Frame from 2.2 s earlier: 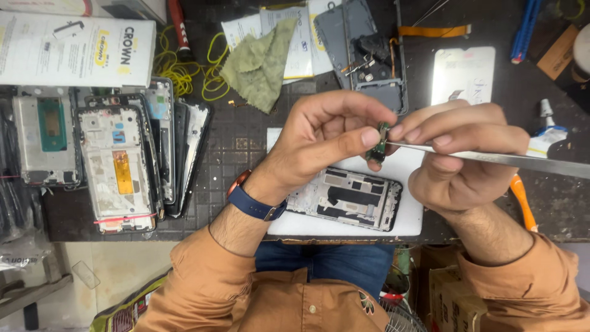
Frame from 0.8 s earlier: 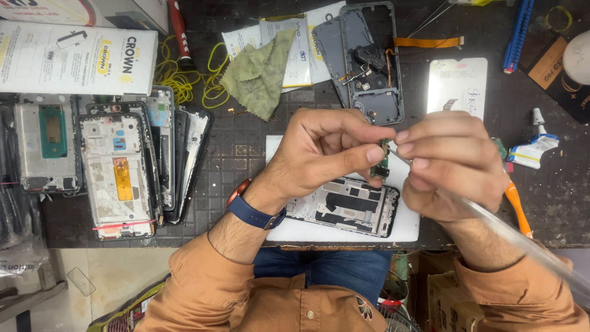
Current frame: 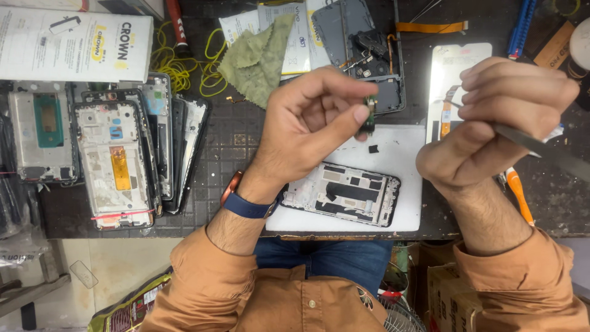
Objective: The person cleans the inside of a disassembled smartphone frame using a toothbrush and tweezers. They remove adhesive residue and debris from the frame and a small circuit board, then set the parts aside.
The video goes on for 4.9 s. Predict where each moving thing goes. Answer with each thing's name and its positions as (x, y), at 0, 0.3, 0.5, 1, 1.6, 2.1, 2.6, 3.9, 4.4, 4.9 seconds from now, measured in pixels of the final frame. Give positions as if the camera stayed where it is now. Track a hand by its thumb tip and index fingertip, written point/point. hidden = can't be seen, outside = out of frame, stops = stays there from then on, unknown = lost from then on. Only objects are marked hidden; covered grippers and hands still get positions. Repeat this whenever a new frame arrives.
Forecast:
small green circuit board: (370, 114) (368, 102) (372, 110) (375, 107) (367, 116) (370, 115) (370, 112) (371, 111) (382, 86) (382, 92)
long metal tweezers: (525, 141) (498, 119) (476, 125) (482, 86) (350, 78) hidden hidden hidden (373, 125) (373, 125)
orange and white toothbrush: (516, 187) (516, 187) (516, 187) (516, 187) (516, 187) (516, 187) (516, 187) (559, 169) (483, 84) (412, 86)
left hand: (363, 115)/(368, 100) (364, 106)/(367, 86) (363, 112)/(371, 75) (359, 105)/(364, 89) (345, 113)/(347, 103) (349, 117)/(348, 103) (349, 110)/(345, 102) (353, 112)/(367, 92) (358, 95)/(374, 84) (367, 102)/(376, 89)
right hand: (469, 133)/(470, 104) (447, 109)/(439, 97) (437, 109)/(426, 94) (439, 97)/(424, 83) (360, 126)/(363, 98) (352, 142)/(369, 136) (390, 114)/(414, 114) (552, 82)/(568, 73) (475, 83)/(488, 81) (411, 84)/(403, 87)

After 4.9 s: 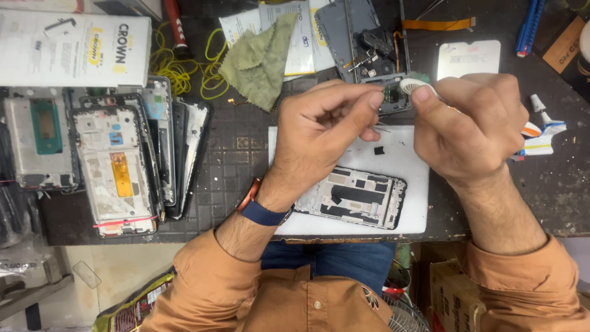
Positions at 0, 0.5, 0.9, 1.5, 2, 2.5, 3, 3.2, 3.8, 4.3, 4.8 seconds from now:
small green circuit board: (391, 94) (393, 109) (394, 103) (397, 102) (392, 109) (393, 108) (396, 105) (397, 107) (399, 113) (405, 122) (400, 129)
orange and white toothbrush: (424, 90) (417, 101) (425, 94) (421, 95) (418, 102) (418, 101) (429, 98) (428, 100) (430, 103) (451, 134) (445, 144)
left hand: (375, 105)/(385, 91) (388, 111)/(391, 96) (381, 111)/(386, 98) (382, 114)/(385, 100) (382, 117)/(387, 103) (383, 117)/(385, 103) (382, 117)/(388, 102) (385, 119)/(389, 103) (386, 120)/(390, 104) (390, 126)/(392, 126) (382, 132)/(397, 120)
right hand: (421, 85)/(413, 89) (414, 90)/(416, 101) (415, 89)/(416, 101) (424, 90)/(425, 105) (413, 95)/(414, 107) (412, 92)/(415, 106) (426, 92)/(421, 103) (422, 94)/(422, 104) (426, 98)/(420, 107) (428, 134)/(462, 102) (393, 135)/(430, 108)

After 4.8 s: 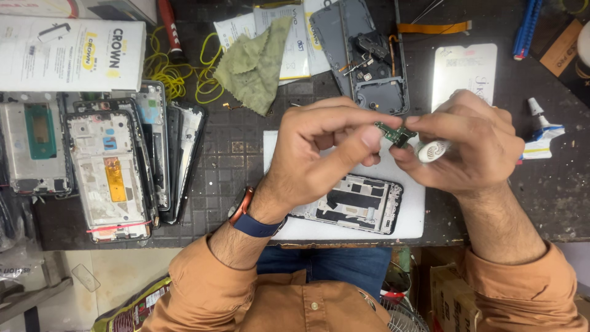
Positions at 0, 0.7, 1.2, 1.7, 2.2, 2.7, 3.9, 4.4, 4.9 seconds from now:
small green circuit board: (395, 135) (392, 131) (380, 100) (383, 114) (378, 127) (376, 120) (381, 112) (380, 121) (371, 129)
orange and white toothbrush: (435, 150) (431, 154) (446, 132) (422, 128) (399, 109) (394, 115) (426, 119) (406, 141) (440, 112)
left hand: (376, 138)/(391, 126) (379, 133)/(385, 117) (372, 119)/(381, 96) (375, 136)/(386, 92) (380, 145)/(381, 110) (381, 142)/(383, 95) (378, 128)/(369, 124) (375, 133)/(367, 126) (365, 132)/(356, 138)
right hand: (388, 141)/(424, 114) (391, 137)/(413, 121) (453, 125)/(465, 106) (407, 111)/(403, 114) (405, 101)/(401, 110) (405, 106)/(412, 112) (425, 112)/(442, 103) (395, 127)/(417, 119) (427, 108)/(452, 94)

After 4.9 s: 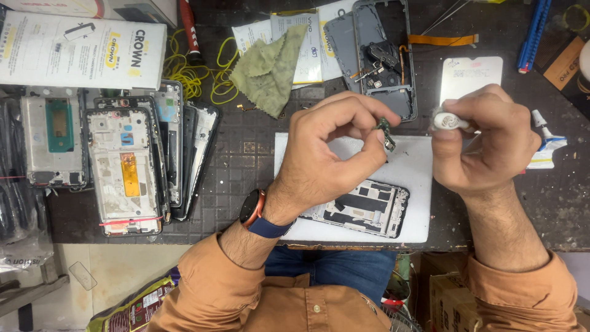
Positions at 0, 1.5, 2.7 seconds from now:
small green circuit board: (385, 135) (402, 132) (398, 117)
orange and white toothbrush: (452, 121) (411, 125) (420, 105)
left hand: (380, 137)/(370, 143) (383, 131)/(384, 89) (382, 125)/(380, 109)
right hand: (439, 116)/(464, 104) (404, 126)/(422, 123) (440, 112)/(434, 99)

